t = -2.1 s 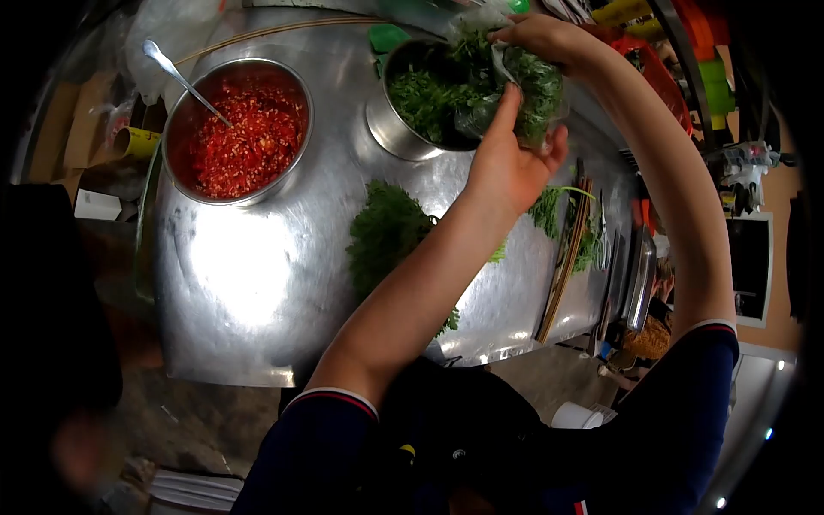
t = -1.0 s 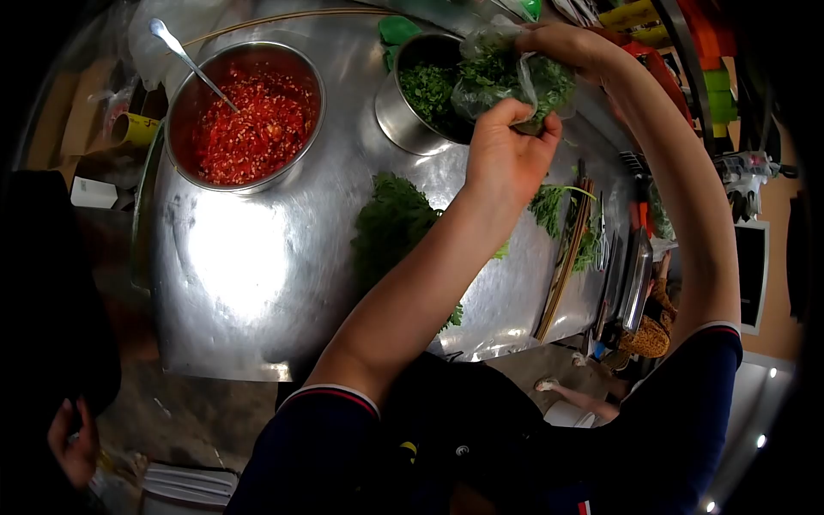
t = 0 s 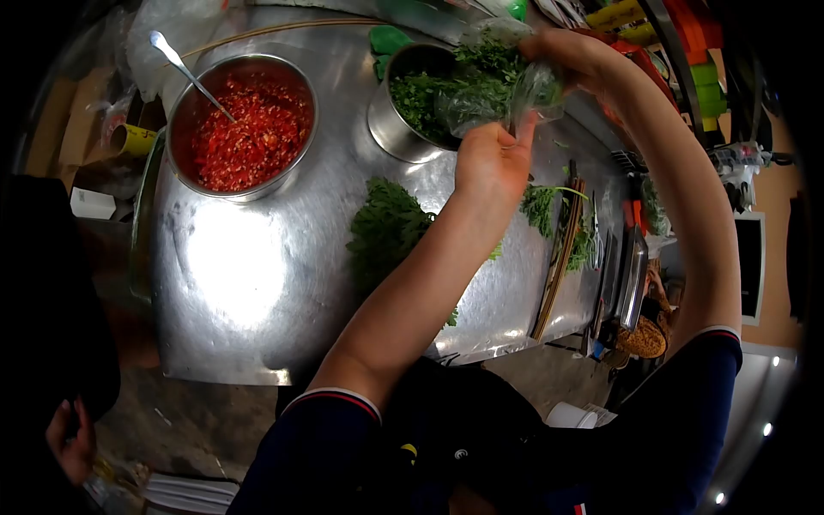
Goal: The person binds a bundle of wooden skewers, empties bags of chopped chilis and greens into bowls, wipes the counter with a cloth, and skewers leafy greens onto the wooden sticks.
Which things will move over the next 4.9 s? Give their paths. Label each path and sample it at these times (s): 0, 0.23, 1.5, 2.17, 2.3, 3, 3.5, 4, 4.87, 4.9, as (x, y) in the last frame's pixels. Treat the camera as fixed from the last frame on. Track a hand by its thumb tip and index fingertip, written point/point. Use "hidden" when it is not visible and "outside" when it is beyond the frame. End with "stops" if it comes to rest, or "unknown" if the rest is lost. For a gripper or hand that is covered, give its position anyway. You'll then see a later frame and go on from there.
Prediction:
clear plastic bag of chopped greens: (502, 80) (504, 82) (528, 66) (634, 220) (591, 274) (553, 331) (561, 336) (578, 335) (579, 308) (584, 304)
left hand: (512, 131)/(506, 117) (521, 134)/(520, 112) (556, 144)/(571, 148) (619, 225)/(611, 209) (581, 266)/(573, 254) (520, 330)/(515, 299) (535, 317)/(538, 319) (561, 322)/(564, 304) (581, 283)/(573, 280) (575, 279)/(566, 276)
right hand: (519, 55)/(519, 64) (534, 59)/(528, 67) (546, 46)/(540, 28) (631, 247)/(629, 218) (592, 304)/(592, 274) (594, 338)/(593, 326) (580, 343)/(581, 337) (603, 340)/(602, 330) (606, 309)/(605, 299) (612, 310)/(611, 299)

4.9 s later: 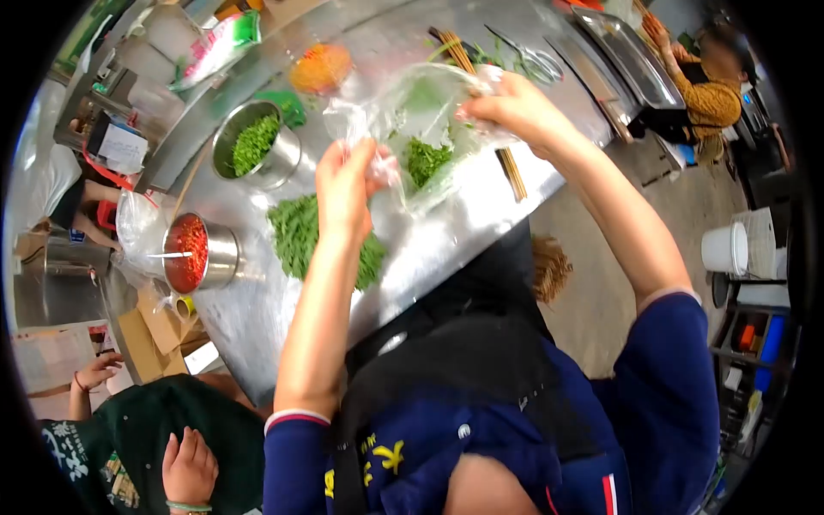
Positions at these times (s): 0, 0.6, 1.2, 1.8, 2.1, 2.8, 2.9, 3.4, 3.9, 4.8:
clear plastic bag of chopped greens: (421, 139) (451, 152) (448, 176) (380, 122) (293, 71) (227, 138) (227, 143) (237, 142) (233, 126) (327, 86)
left hand: (367, 139)/(373, 142) (373, 158)/(382, 149) (414, 181)/(378, 154) (305, 128)/(316, 126) (236, 113)/(248, 100) (257, 135)/(263, 129) (249, 132)/(256, 131) (259, 131)/(268, 131) (253, 123)/(262, 124) (254, 136)/(277, 109)
right hand: (462, 109)/(463, 99) (516, 118)/(508, 117) (482, 178)/(508, 137) (432, 78)/(403, 87) (334, 33)/(303, 41) (209, 115)/(232, 119) (205, 123)/(233, 118) (215, 117)/(231, 106) (206, 110)/(223, 99) (382, 43)/(349, 46)

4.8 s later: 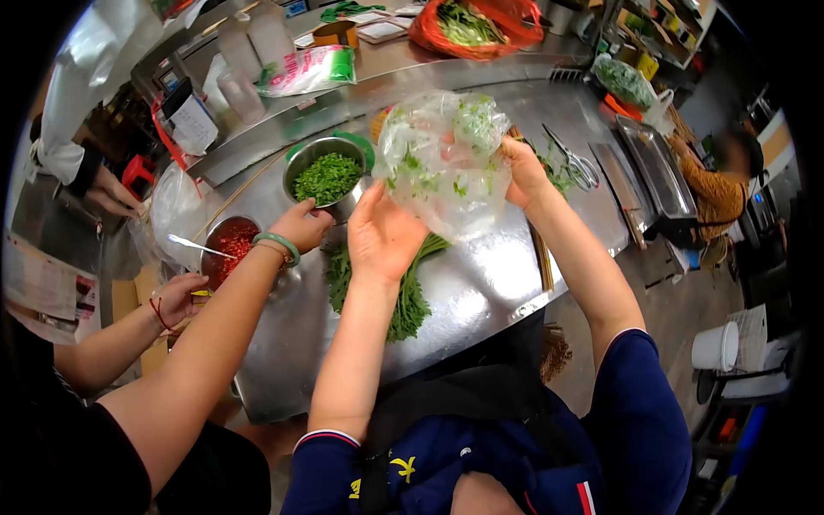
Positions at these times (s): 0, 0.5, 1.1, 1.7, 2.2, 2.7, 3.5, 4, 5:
clear plastic bag of chopped greens: (442, 161) (455, 234) (386, 255) (257, 295) (253, 310) (291, 334) (257, 408) hidden hidden
large bunch of leafy greens: (402, 288) (402, 288) (402, 288) (402, 288) (402, 288) (402, 288) (402, 288) (402, 288) (374, 284)
left hand: (379, 183)/(398, 165) (391, 250)/(378, 230) (337, 273)/(323, 258) (223, 316)/(225, 296) (228, 342)/(225, 324) (277, 344)/(255, 303) (251, 414)/(241, 411) (249, 381)/(248, 379) (227, 441)/(224, 435)
right hand: (489, 139)/(458, 130) (520, 210)/(520, 179) (448, 214)/(441, 196) (303, 296)/(290, 226) (298, 282)/(282, 261) (293, 318)/(286, 333) (269, 411)/(260, 389) (319, 385)/(306, 369) (435, 269)/(413, 240)

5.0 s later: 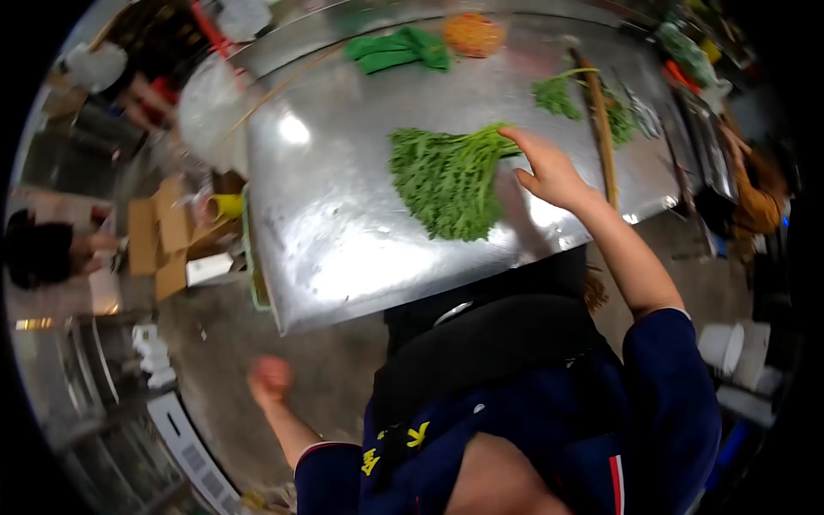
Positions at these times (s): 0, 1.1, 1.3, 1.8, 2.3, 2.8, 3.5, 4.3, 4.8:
green cloth: (398, 50) (380, 53) (364, 53) outside (441, 84) (375, 38) (254, 192) (354, 47) (259, 197)
large bunch of leafy greens: (452, 174) (470, 135) stops
left hand: (250, 358)/(246, 351) (331, 396)/(323, 399) (326, 409)/(325, 412) (285, 368)/(282, 366) (302, 358)/(301, 357) (303, 378)/(303, 377) (307, 383)/(307, 381) (270, 356)/(264, 354) (279, 364)/(275, 361)
right hand: (523, 167)/(507, 131) (393, 52)/(388, 33) (343, 41)/(346, 36) outside (451, 76)/(459, 52) (388, 20)/(387, 4) (265, 184)/(245, 176) (364, 35)/(352, 9) (279, 206)/(260, 190)

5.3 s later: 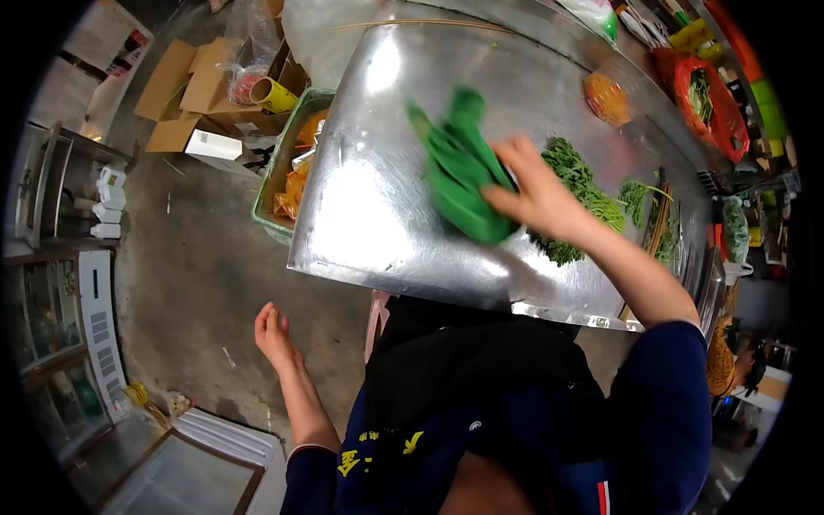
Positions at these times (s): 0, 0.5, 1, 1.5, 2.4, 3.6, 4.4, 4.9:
green cloth: (463, 174) (276, 129) (307, 272) (281, 117) (176, 235) (205, 182) (176, 240) (137, 239)
left hand: (272, 310)/(268, 305) (271, 324)/(270, 319) (272, 318)/(274, 311) (174, 267)/(205, 210) (147, 247)/(184, 189) (127, 209)/(152, 184) (125, 197)/(156, 204) (81, 205)/(105, 198)
right hand: (490, 197)/(483, 144) (281, 130)/(285, 96) (337, 252)/(304, 263) (305, 115)/(290, 100) (231, 240)/(190, 259) (216, 94)/(223, 129) (203, 229)/(210, 217) (225, 187)/(230, 191)

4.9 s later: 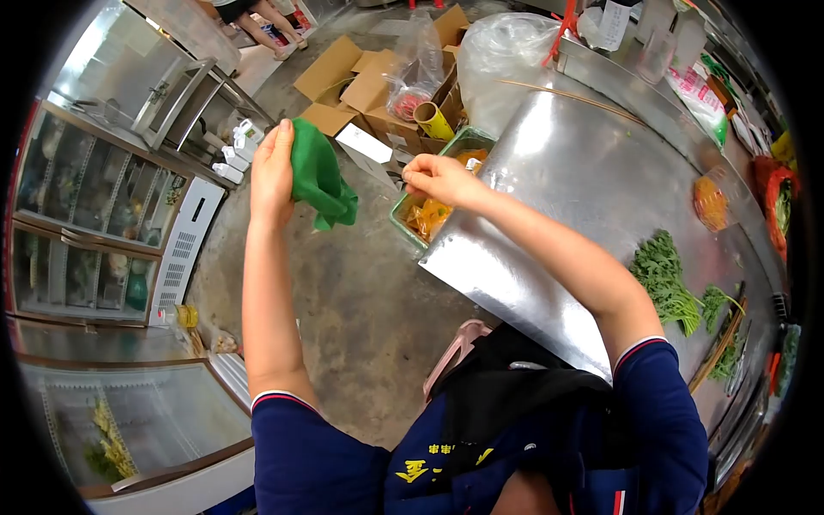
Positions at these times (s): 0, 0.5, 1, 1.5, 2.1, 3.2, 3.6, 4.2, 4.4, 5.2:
green cloth: (319, 175) (380, 192) (410, 144) (397, 129) (362, 154) (591, 150) stops
large bunch of leafy greens: (666, 281) (666, 281) (666, 281) (666, 281) (666, 281) (673, 304) (673, 285) (662, 278) stops
bundle of wooden skewers: (718, 345) (718, 345) (718, 345) (718, 345) (718, 345) (725, 359) (746, 366) (703, 413) (696, 433) (704, 424)
single skewer with a leafy sprig: (715, 305) (715, 305) (715, 305) (715, 305) (715, 305) (715, 305) (727, 312) (683, 342) (680, 361) (672, 370)
left hand: (285, 122)/(307, 130) (291, 126)/(316, 142) (405, 148)/(392, 127) (330, 170)/(400, 150) (423, 153)/(420, 150) (675, 322)/(691, 291) (682, 289)/(703, 260) (715, 415)/(712, 414) (712, 418)/(706, 416) (699, 393)/(685, 405)
right hand: (405, 174)/(405, 179) (401, 138)/(375, 157) (402, 149)/(401, 150) (397, 167)/(396, 139) (410, 147)/(410, 156) (697, 399)/(706, 391) (701, 436)/(715, 422) (688, 439)/(701, 412) (694, 449)/(684, 443) (706, 432)/(708, 401)

